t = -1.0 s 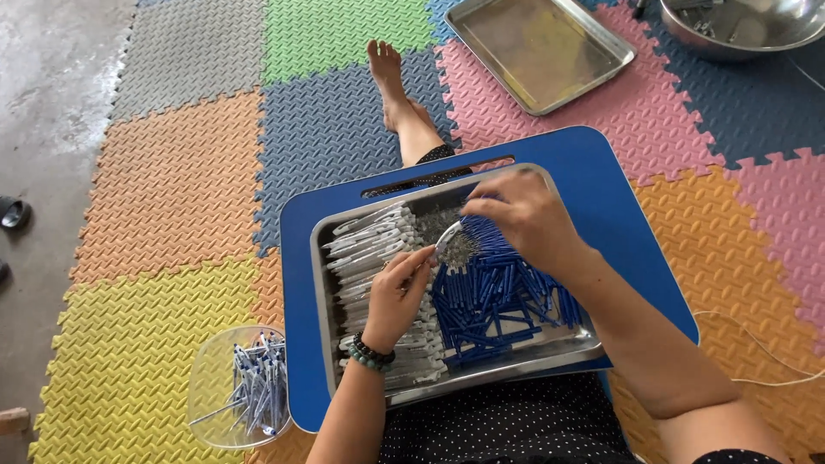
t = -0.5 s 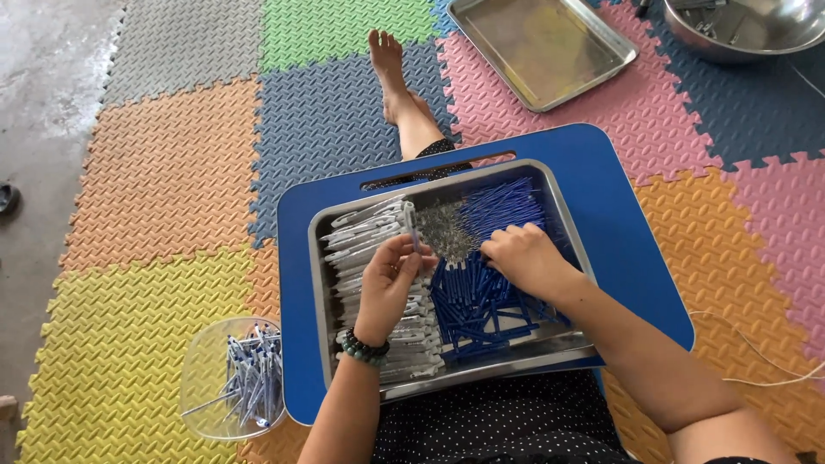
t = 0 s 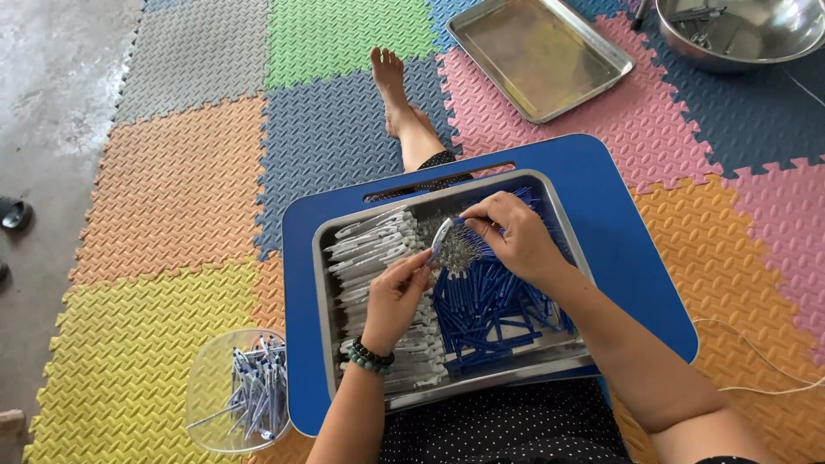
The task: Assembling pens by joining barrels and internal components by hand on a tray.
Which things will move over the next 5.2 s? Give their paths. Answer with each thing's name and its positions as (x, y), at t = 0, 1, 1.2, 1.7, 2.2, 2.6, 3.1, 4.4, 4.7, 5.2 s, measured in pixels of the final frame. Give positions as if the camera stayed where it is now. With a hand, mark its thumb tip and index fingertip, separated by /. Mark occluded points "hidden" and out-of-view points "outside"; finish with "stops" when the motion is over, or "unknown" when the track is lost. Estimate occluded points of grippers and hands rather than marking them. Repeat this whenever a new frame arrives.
left hand: (426, 268)/(429, 249) (435, 273)/(438, 254) (434, 273)/(435, 256) (430, 269)/(433, 255) (431, 276)/(440, 264) (435, 281)/(440, 266) (435, 278)/(434, 262) (374, 287)/(382, 273) (405, 262)/(410, 248) (414, 262)/(428, 243)
right hand: (468, 223)/(463, 219) (480, 208)/(473, 192) (480, 209)/(470, 201) (469, 216)/(457, 215) (470, 224)/(457, 219) (466, 226)/(456, 224) (472, 220)/(462, 214) (456, 244)/(456, 246) (469, 220)/(467, 217) (460, 228)/(459, 227)

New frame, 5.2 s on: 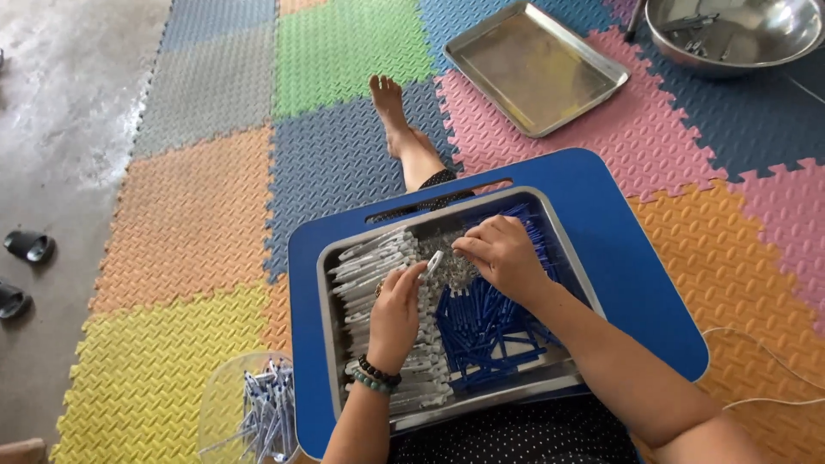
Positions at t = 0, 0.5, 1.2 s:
right hand: (456, 247)/(455, 246) (453, 254)/(449, 256) (447, 260)/(445, 263)

